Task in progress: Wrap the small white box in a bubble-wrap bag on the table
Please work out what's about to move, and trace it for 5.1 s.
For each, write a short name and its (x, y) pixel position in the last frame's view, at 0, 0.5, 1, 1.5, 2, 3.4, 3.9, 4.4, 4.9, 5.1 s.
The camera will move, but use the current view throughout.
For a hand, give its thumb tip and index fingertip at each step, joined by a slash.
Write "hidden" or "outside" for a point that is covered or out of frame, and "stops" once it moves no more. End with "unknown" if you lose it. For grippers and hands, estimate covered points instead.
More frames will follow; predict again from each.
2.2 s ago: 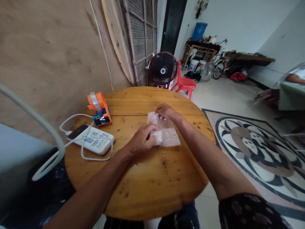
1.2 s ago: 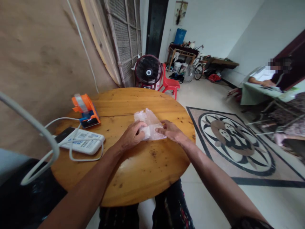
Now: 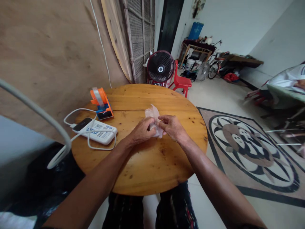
left hand: (155, 129)/(156, 128) (150, 127)/(155, 121) (155, 126)/(156, 126) (153, 128)/(156, 128) (153, 127)/(156, 128) (153, 128)/(156, 126) (153, 128)/(156, 126) (154, 127)/(155, 126) stops
right hand: (158, 122)/(156, 119) (157, 131)/(152, 121) (160, 132)/(156, 117) (162, 109)/(161, 106) (148, 102)/(150, 104) (150, 98)/(151, 102) (149, 107)/(149, 101) (147, 108)/(149, 102) (148, 107)/(149, 101) (148, 104)/(149, 97)

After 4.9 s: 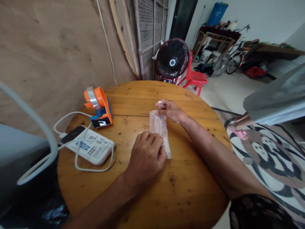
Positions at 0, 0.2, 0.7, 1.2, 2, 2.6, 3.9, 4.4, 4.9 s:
small white box: hidden hidden hidden hidden (157, 149) (157, 155) (161, 157) (158, 158) (161, 153)
clear bubble-wrap bag: (160, 132) (160, 131) (161, 138) (161, 146) (158, 149) (158, 152) (161, 154) (158, 153) (162, 149)
left hand: (161, 147)/(162, 147) (160, 147)/(161, 147) (158, 146)/(156, 141) unknown
right hand: (156, 115)/(157, 106) (156, 113)/(157, 103) (158, 124)/(159, 111) (161, 131)/(162, 118) (159, 147)/(159, 143) (158, 159)/(161, 144) (163, 167)/(163, 144) (164, 162)/(170, 124) (160, 158)/(170, 126)

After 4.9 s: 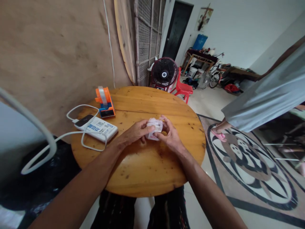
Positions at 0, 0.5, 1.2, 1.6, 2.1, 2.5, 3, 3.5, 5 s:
left hand: (155, 128)/(156, 125) (156, 130)/(156, 125) (158, 137)/(162, 127) (158, 134)/(159, 130) (157, 132)/(159, 130) (157, 130)/(157, 129) (155, 128)/(157, 127) stops
right hand: (153, 134)/(160, 115) (160, 129)/(161, 115) (164, 123)/(161, 124) (160, 127)/(156, 126) (158, 128)/(155, 126) (158, 128)/(154, 127) (156, 130)/(151, 128) stops

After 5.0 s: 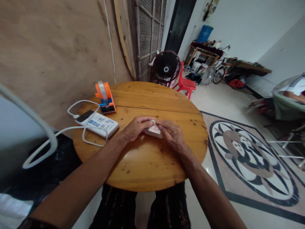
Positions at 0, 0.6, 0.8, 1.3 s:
right hand: (160, 127)/(154, 123) (155, 133)/(161, 112) (157, 132)/(161, 114) (157, 135)/(159, 116)

